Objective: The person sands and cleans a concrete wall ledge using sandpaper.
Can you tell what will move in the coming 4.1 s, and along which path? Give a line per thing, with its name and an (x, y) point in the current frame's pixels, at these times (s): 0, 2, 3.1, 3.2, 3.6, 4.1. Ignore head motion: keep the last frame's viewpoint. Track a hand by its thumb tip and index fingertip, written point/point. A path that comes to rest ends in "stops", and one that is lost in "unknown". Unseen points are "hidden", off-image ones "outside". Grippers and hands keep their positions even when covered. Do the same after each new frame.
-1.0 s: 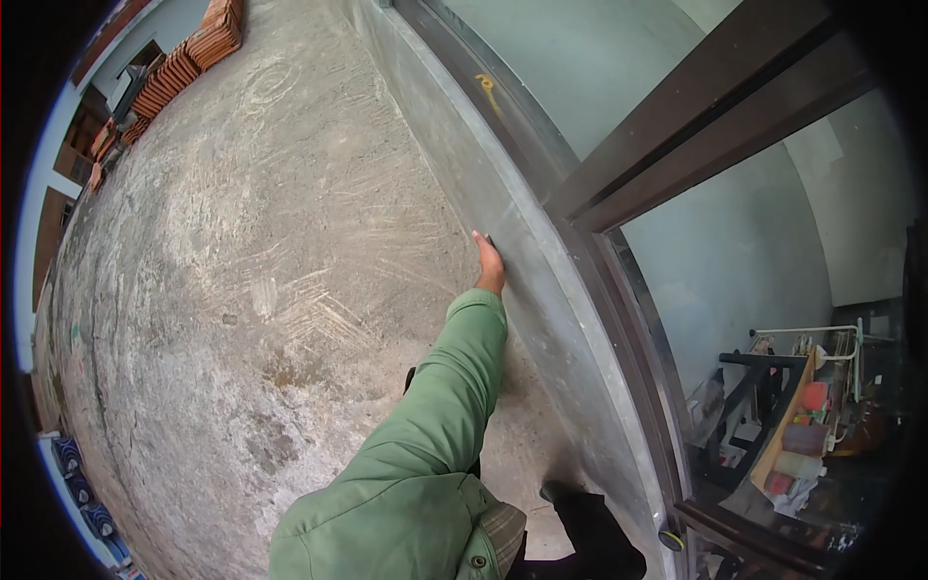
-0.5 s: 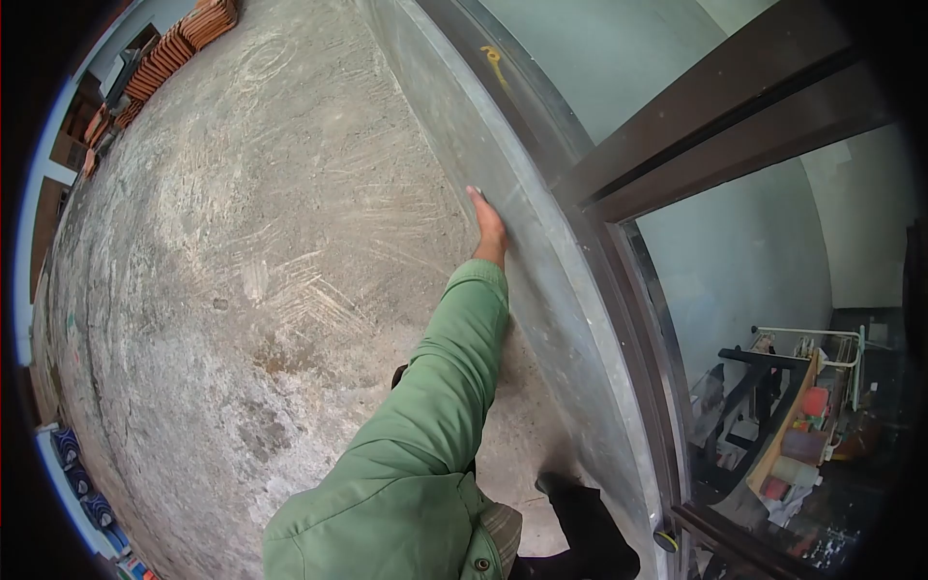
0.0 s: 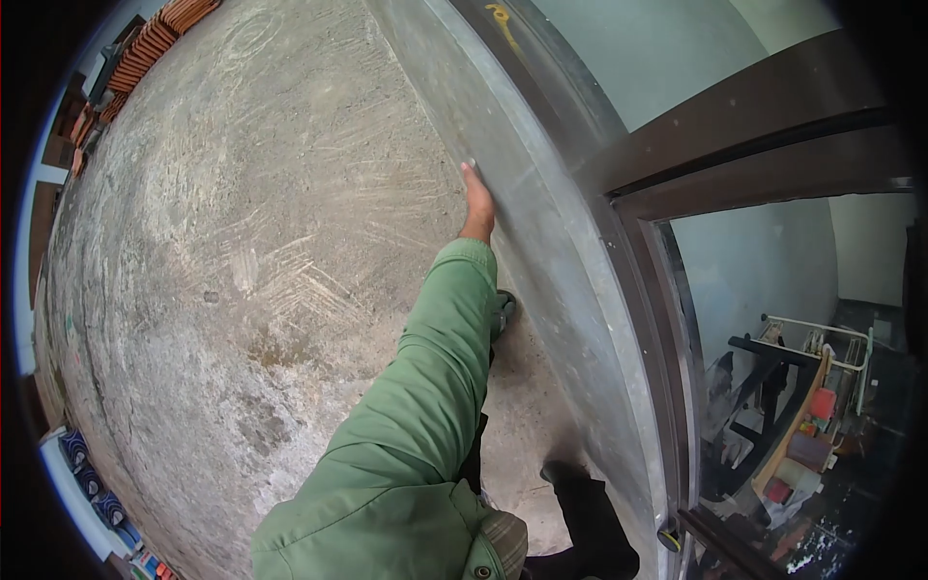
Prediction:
piece of sandpaper: (471, 165) hidden (504, 212) (498, 206) (482, 165) (460, 130)

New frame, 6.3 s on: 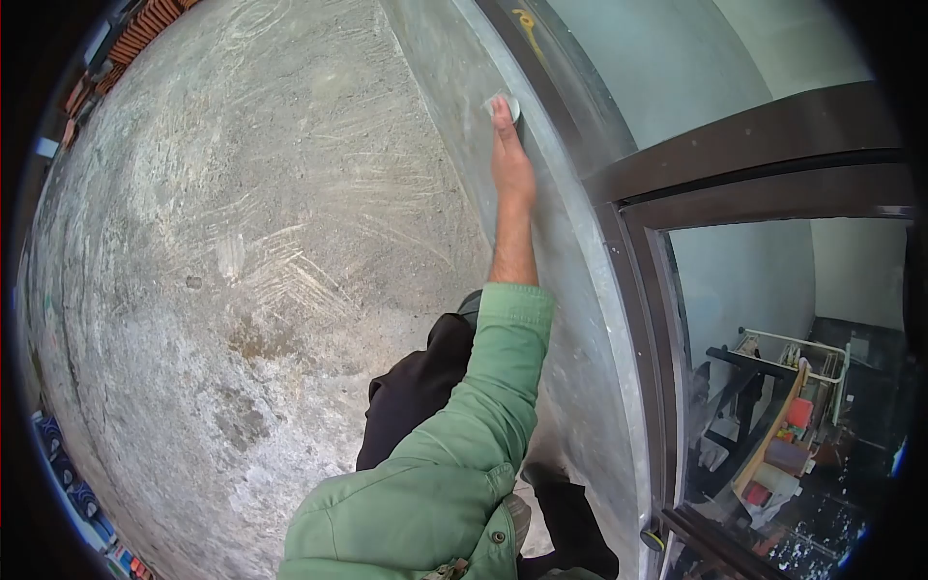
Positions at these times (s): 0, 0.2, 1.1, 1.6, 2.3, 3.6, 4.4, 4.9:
piece of sandpaper: (503, 109) (511, 114) (508, 148) (487, 115) (518, 148) (618, 428) (620, 417) (618, 421)
left hand: (491, 106)/(497, 90) (515, 115)/(503, 99) (490, 157)/(503, 134) (468, 117)/(487, 109) (521, 163)/(514, 143) (642, 413)/(628, 408) (652, 390)/(628, 388) (650, 394)/(625, 394)

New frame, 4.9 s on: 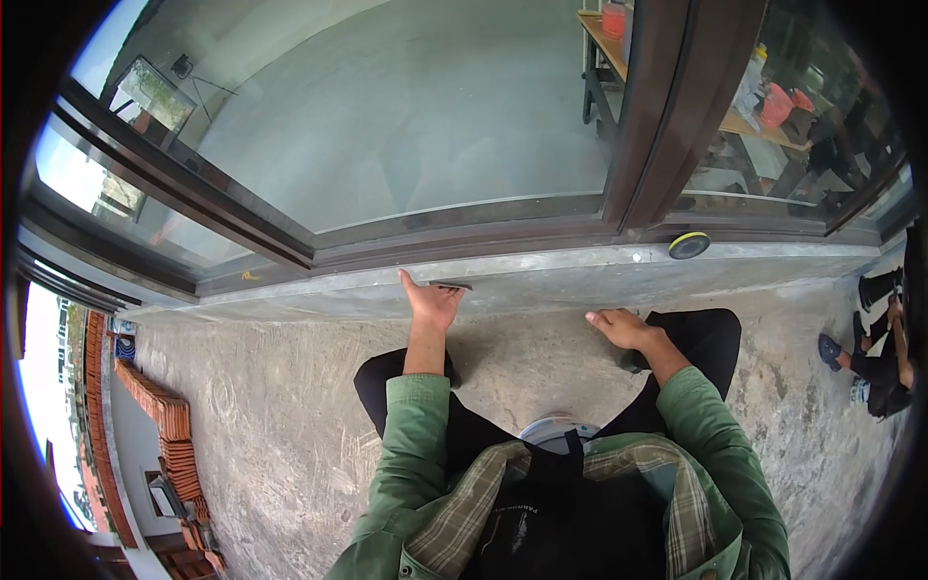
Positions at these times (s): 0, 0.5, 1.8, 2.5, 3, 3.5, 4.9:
piece of sandpaper: (451, 286) (459, 285) (511, 286) stops
left hand: (396, 270)/(442, 272) (408, 271)/(451, 272) (502, 284)/(505, 282) (503, 279)/(504, 279) stops
right hand: (589, 313)/(595, 318) (588, 311)/(594, 317) (597, 327)/(590, 321) stops

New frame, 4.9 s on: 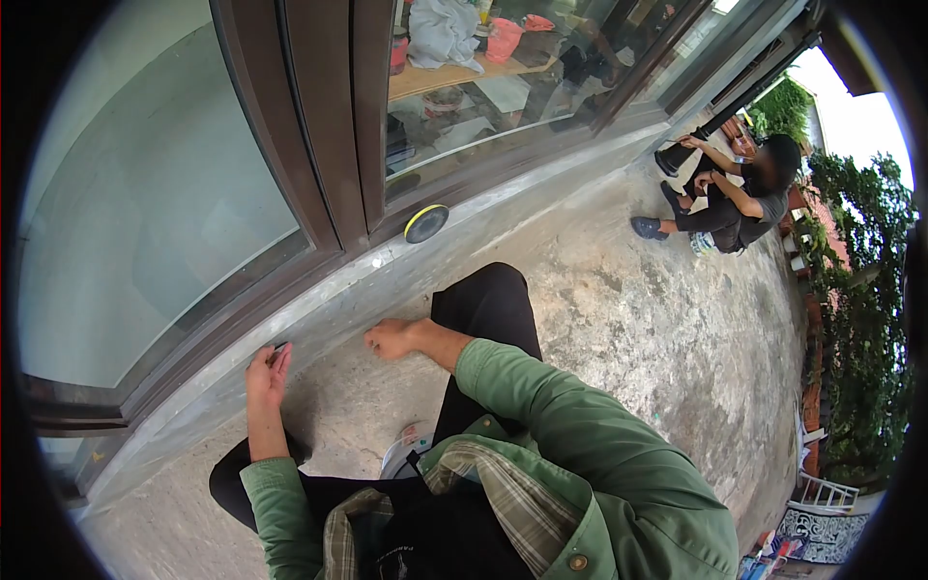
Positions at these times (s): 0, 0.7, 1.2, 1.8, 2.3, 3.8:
piece of sandpaper: (278, 351) (278, 350) (278, 350) (282, 345) (283, 338) (597, 275)
left hand: (269, 346)/(271, 347) (268, 345)/(271, 345) (268, 347)/(270, 347) (273, 350)/(272, 352) (272, 343)/(280, 335) (600, 267)/(605, 246)
right hand: (378, 351)/(373, 346) (379, 352)/(373, 345) (378, 352)/(372, 345) (377, 351)/(370, 345) (381, 343)/(371, 337) (617, 279)/(599, 262)

